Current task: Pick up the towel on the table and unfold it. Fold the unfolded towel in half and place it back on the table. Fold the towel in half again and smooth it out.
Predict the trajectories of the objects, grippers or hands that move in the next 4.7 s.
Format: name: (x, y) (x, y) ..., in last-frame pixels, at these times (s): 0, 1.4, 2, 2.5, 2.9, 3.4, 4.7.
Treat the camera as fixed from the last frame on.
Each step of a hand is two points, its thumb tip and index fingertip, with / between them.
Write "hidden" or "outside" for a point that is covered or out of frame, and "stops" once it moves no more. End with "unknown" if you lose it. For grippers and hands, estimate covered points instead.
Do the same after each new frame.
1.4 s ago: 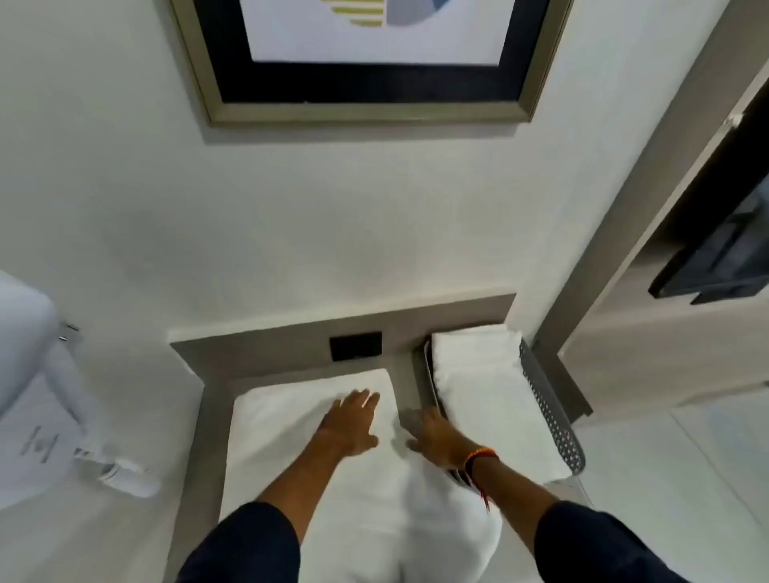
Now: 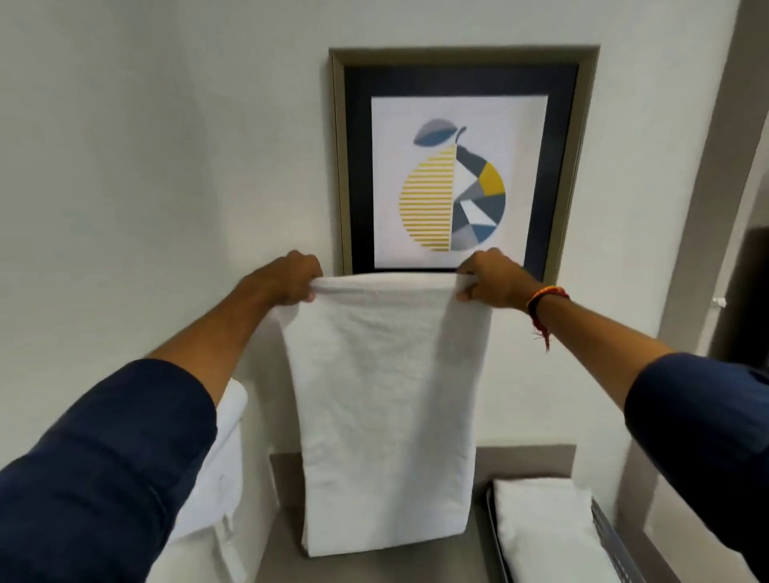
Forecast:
white towel: (387, 409) (390, 364) outside outside (390, 531) (390, 531) outside
left hand: (310, 299)/(312, 288) (297, 238)/(297, 228) outside (346, 555)/(340, 542) outside outside outside
right hand: (460, 298)/(460, 278) (488, 227)/(495, 220) outside (449, 536)/(450, 516) outside outside outside

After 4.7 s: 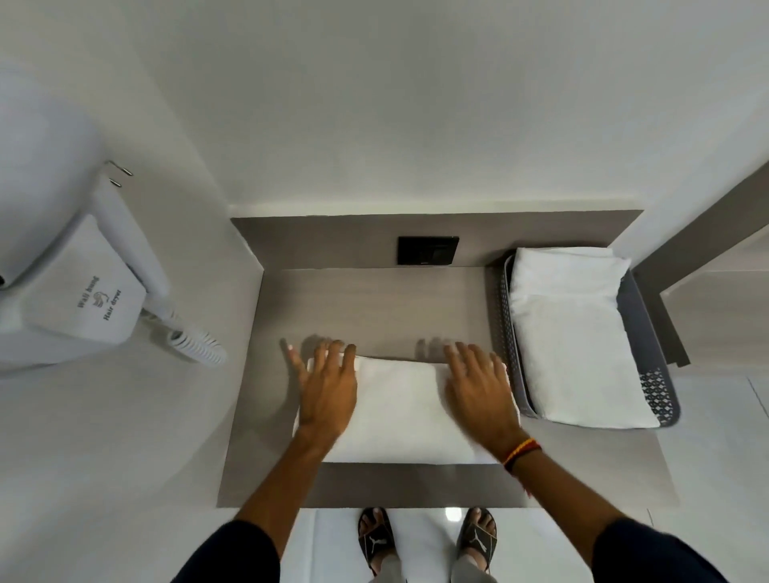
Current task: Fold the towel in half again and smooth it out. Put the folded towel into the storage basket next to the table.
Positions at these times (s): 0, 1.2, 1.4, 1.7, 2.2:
white towel: (405, 411) (455, 462) (501, 458) (640, 372) (683, 358)
left hand: (349, 379)/(348, 355) (442, 432)/(406, 381) (469, 435)/(432, 373) (575, 349)/(530, 283) (596, 326)/(564, 290)
right hand: (453, 384)/(450, 354) (432, 437)/(470, 380) (462, 430)/(485, 369) (579, 345)/(617, 289) (623, 323)/(638, 288)

